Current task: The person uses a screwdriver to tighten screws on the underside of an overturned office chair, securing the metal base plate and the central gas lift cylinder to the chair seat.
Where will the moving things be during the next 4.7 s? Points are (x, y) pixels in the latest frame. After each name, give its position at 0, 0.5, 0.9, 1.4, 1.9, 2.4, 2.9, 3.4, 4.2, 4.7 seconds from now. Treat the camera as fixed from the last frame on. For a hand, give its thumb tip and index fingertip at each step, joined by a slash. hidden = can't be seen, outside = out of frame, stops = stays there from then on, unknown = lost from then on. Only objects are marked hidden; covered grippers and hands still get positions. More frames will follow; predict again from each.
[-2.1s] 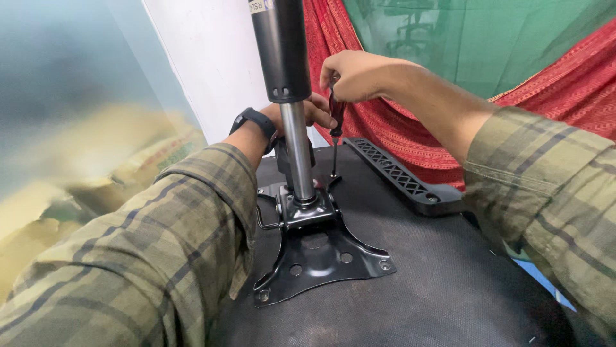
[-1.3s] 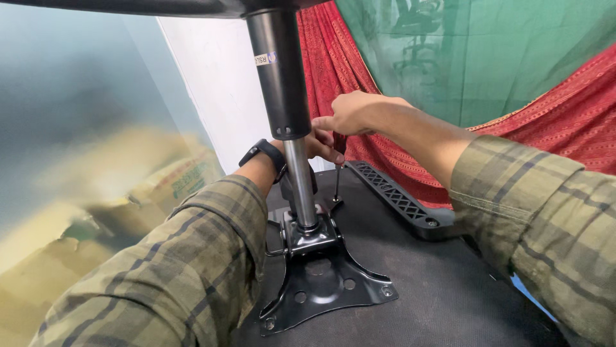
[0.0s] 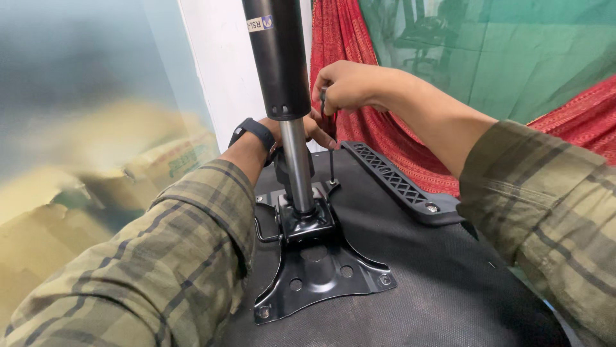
right hand: (328, 109)/(322, 105) (329, 111)/(321, 107) (329, 111)/(323, 108) (324, 115)/(331, 101) (332, 112)/(341, 115) (325, 112)/(341, 112) (319, 108)/(336, 109) (320, 107)/(337, 110) (323, 116)/(331, 109) (318, 111)/(334, 116)

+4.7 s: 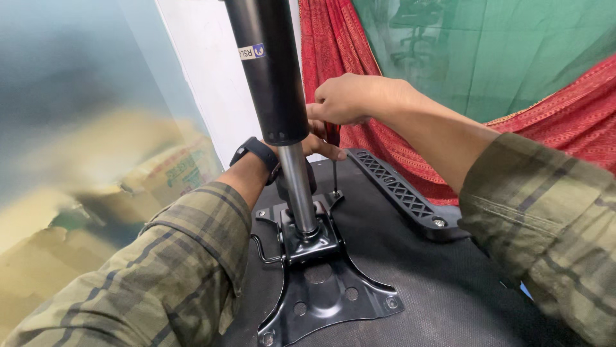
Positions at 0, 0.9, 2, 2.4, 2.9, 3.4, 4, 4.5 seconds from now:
left hand: (341, 156)/(330, 143) (342, 154)/(342, 129) (343, 157)/(340, 148) (343, 159)/(337, 151) (341, 160)/(329, 146) (342, 158)/(330, 146) (320, 135)/(318, 137) (287, 174)/(281, 187)
right hand: (312, 118)/(329, 120) (312, 116)/(338, 122) (327, 117)/(341, 116) (320, 119)/(334, 117) (312, 115)/(334, 108) (325, 121)/(331, 115) (324, 128)/(330, 118) (324, 119)/(348, 118)

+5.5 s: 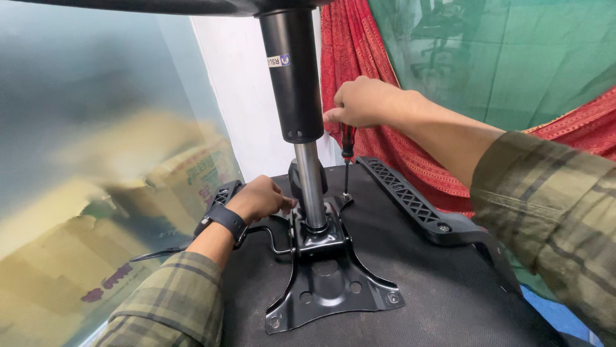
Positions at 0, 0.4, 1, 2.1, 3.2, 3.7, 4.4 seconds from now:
left hand: (295, 204)/(283, 213) (292, 208)/(283, 217) (294, 204)/(285, 211) (296, 202)/(290, 207) (263, 196)/(256, 196) (272, 206)/(269, 205) (272, 207)/(269, 206)
right hand: (329, 120)/(349, 121) (337, 114)/(356, 117) (334, 121)/(354, 123) (336, 134)/(349, 128) (343, 119)/(356, 120) (336, 125)/(343, 123) (341, 129)/(342, 122)

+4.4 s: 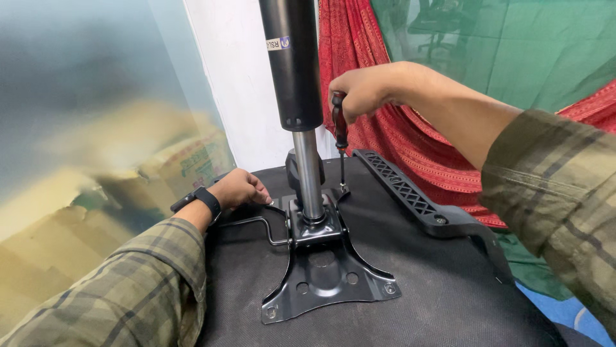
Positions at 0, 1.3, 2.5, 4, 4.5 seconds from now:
red and black screwdriver: (341, 137) (344, 135) (353, 132) (377, 132) (391, 192)
right hand: (339, 120)/(341, 114) (333, 119)/(358, 110) (333, 108)/(368, 109) (330, 99)/(340, 101) (343, 187)/(344, 186)

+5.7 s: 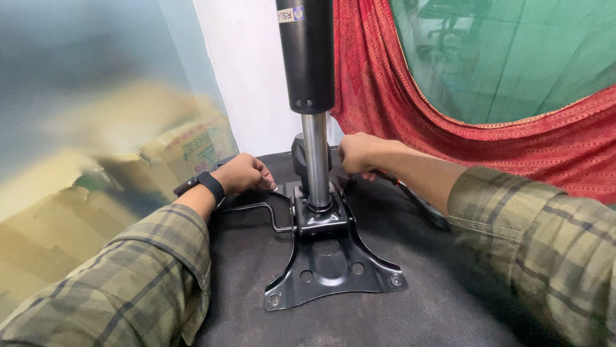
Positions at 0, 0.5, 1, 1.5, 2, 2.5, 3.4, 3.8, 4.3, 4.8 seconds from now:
red and black screwdriver: (394, 180) (397, 181) (396, 181) (402, 177) (411, 173) (384, 233) (260, 200) (250, 142) (264, 142) (270, 143)
handful of screws: hidden hidden hidden hidden hidden hidden (205, 185) (211, 159) hidden hidden
left hand: (272, 187)/(268, 185) (272, 187)/(269, 186) (273, 187)/(269, 186) (271, 187)/(268, 185) (279, 169)/(269, 171) (231, 179)/(238, 179) (206, 162)/(213, 164) (225, 141)/(226, 155) (257, 190)/(248, 197) (259, 156)/(260, 158)
right hand: (351, 167)/(352, 169) (346, 176)/(350, 172) (347, 167)/(350, 171) (349, 161)/(348, 162) (349, 145)/(352, 149) (245, 202)/(271, 185) (219, 171)/(203, 143) (218, 103)/(234, 88) (257, 117)/(257, 100) (249, 122)/(265, 99)

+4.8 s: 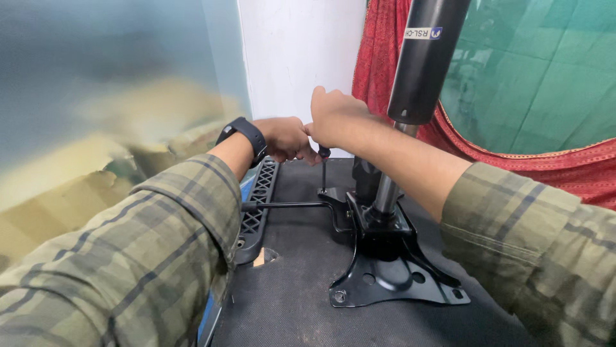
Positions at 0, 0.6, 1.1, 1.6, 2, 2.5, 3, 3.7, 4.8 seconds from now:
left hand: (313, 161)/(312, 164) (321, 171)/(322, 165) (316, 167)/(319, 162) (326, 161)/(319, 155) (326, 155)/(321, 151) (325, 154)/(320, 147) (325, 160)/(319, 152) (330, 162)/(319, 155) (332, 165)/(321, 160)
right hand: (310, 128)/(326, 109) (310, 133)/(309, 122) (316, 121)/(308, 122) (311, 119)/(316, 121) (308, 131)/(321, 120) (313, 136)/(316, 122) (312, 140)/(325, 127) (306, 118)/(321, 114) (317, 125)/(321, 127)

